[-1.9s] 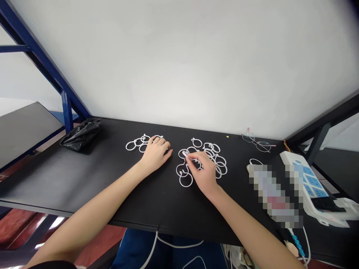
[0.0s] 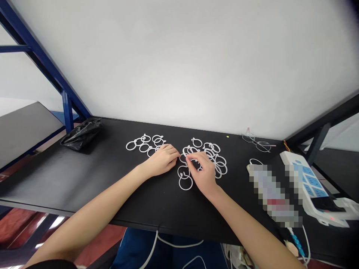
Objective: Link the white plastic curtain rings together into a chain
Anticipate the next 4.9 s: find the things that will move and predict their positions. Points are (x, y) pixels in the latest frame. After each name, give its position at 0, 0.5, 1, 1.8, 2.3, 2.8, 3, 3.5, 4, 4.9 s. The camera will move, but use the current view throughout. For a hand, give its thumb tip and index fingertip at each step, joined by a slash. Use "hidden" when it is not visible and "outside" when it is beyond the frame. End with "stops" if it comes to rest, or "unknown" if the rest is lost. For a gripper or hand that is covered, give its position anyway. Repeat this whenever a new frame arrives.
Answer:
left hand: (176, 158)/(182, 159) (177, 158)/(182, 159) (176, 157)/(181, 158) (178, 159)/(181, 155) (179, 158)/(184, 146) (180, 156)/(185, 152) (179, 156)/(183, 155) (180, 158)/(182, 157) stops

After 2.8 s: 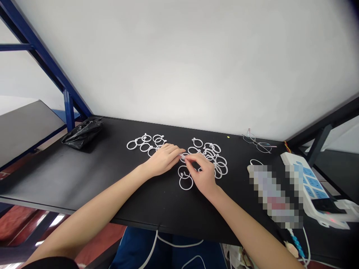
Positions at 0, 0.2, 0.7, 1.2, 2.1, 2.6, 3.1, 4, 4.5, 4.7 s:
left hand: (180, 156)/(185, 152) (180, 156)/(184, 155) (180, 157)/(183, 157) (180, 158)/(181, 159) (180, 157)/(182, 157) (181, 156)/(181, 157) (180, 157)/(185, 158) (185, 165)/(191, 153) (187, 164)/(192, 155) (187, 163)/(188, 153)

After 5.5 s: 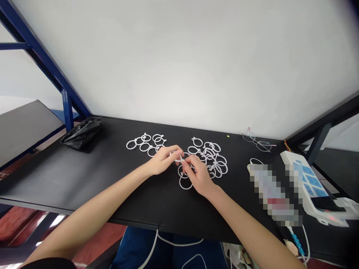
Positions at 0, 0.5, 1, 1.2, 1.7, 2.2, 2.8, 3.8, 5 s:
white plastic curtain ring: (177, 157) (175, 156) (175, 157) (175, 157) (173, 151) (161, 149) (161, 149) (161, 149) hidden
left hand: (182, 151)/(183, 158) (185, 158)/(181, 161) (185, 158)/(181, 161) (185, 158)/(183, 160) (181, 150)/(179, 151) (164, 140)/(160, 141) (161, 142)/(158, 144) (179, 159)/(185, 159) (182, 159)/(179, 159)
right hand: (184, 162)/(184, 170) (183, 163)/(183, 172) (183, 163)/(183, 171) (184, 163)/(182, 170) (188, 159)/(186, 162) (187, 159)/(185, 162) (184, 163)/(183, 164) (185, 161)/(181, 159) (185, 160)/(183, 159)

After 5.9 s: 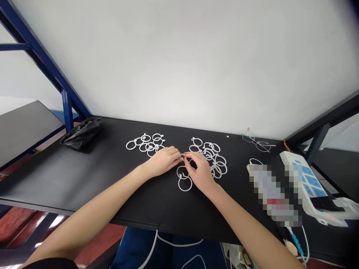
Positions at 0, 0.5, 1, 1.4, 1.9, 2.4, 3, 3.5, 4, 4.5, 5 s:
white plastic curtain ring: (183, 155) (183, 156) (183, 156) (182, 156) (182, 156) (181, 156) (177, 158) (176, 160) (175, 163) (174, 165) (174, 165)
left hand: (182, 159)/(179, 161) (182, 159)/(177, 161) (182, 160)/(178, 162) (183, 161)/(178, 162) (184, 161)/(178, 164) (184, 163)/(179, 165) (184, 164)/(185, 153) (182, 160)/(180, 163) (180, 160)/(177, 170) (177, 162)/(175, 169) (177, 162)/(174, 170)
right hand: (186, 159)/(183, 157) (185, 160)/(182, 157) (185, 159)/(182, 157) (185, 160)/(181, 157) (187, 159)/(180, 156) (187, 160)/(181, 157) (187, 160)/(182, 156) (184, 162)/(183, 163) (183, 167)/(188, 176) stops

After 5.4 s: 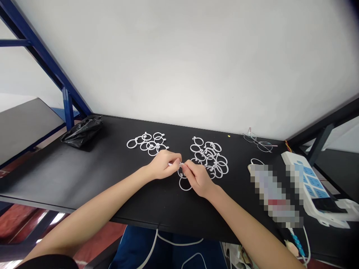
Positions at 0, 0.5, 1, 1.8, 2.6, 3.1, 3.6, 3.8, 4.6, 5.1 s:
white plastic curtain ring: (175, 164) (178, 157) (176, 151) (170, 152) (169, 154) (169, 155) hidden hidden hidden hidden
white plastic curtain ring: (183, 172) (183, 172) (183, 172) (183, 172) (179, 169) (178, 167) (178, 166) (178, 166) (182, 167) (183, 168)
white plastic curtain ring: (186, 184) (186, 184) (186, 184) (186, 184) (184, 180) hidden hidden hidden (184, 165) (185, 165)
left hand: (179, 160)/(175, 168) (185, 158)/(183, 158) (181, 154)/(178, 150) (175, 152)/(173, 151) (175, 154)/(175, 151) (170, 155)/(176, 149) (168, 152)/(172, 153) (168, 151)/(171, 154) (173, 159)/(178, 162) (178, 159)/(181, 161)
right hand: (183, 167)/(188, 176) (186, 162)/(184, 164) (186, 161)/(183, 159) (182, 164)/(181, 165) (180, 168)/(180, 167) (182, 166)/(181, 168) (184, 165)/(182, 168) (184, 165)/(182, 169) (189, 164)/(184, 166) (191, 160)/(187, 164)

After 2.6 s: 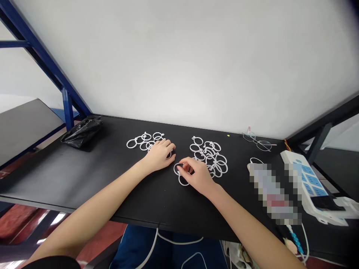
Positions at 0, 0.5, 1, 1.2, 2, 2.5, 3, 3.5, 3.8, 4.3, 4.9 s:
white plastic curtain ring: (184, 179) hidden hidden hidden (184, 165) (185, 164) (185, 163) (185, 165) (182, 165) (181, 165) (183, 164)
left hand: (175, 154)/(175, 151) (169, 155)/(176, 149) (168, 152)/(172, 153) (168, 151)/(171, 153) (172, 158)/(178, 162) (178, 159)/(181, 161) (182, 157)/(183, 158) stops
right hand: (180, 167)/(179, 166) (182, 165)/(180, 168) (183, 165)/(182, 168) (184, 164)/(182, 168) (189, 163)/(184, 166) (191, 159)/(187, 163) (190, 159)/(188, 163) (188, 159)/(187, 163) (187, 159)/(185, 159) (186, 159)/(183, 158) (189, 158)/(185, 157)

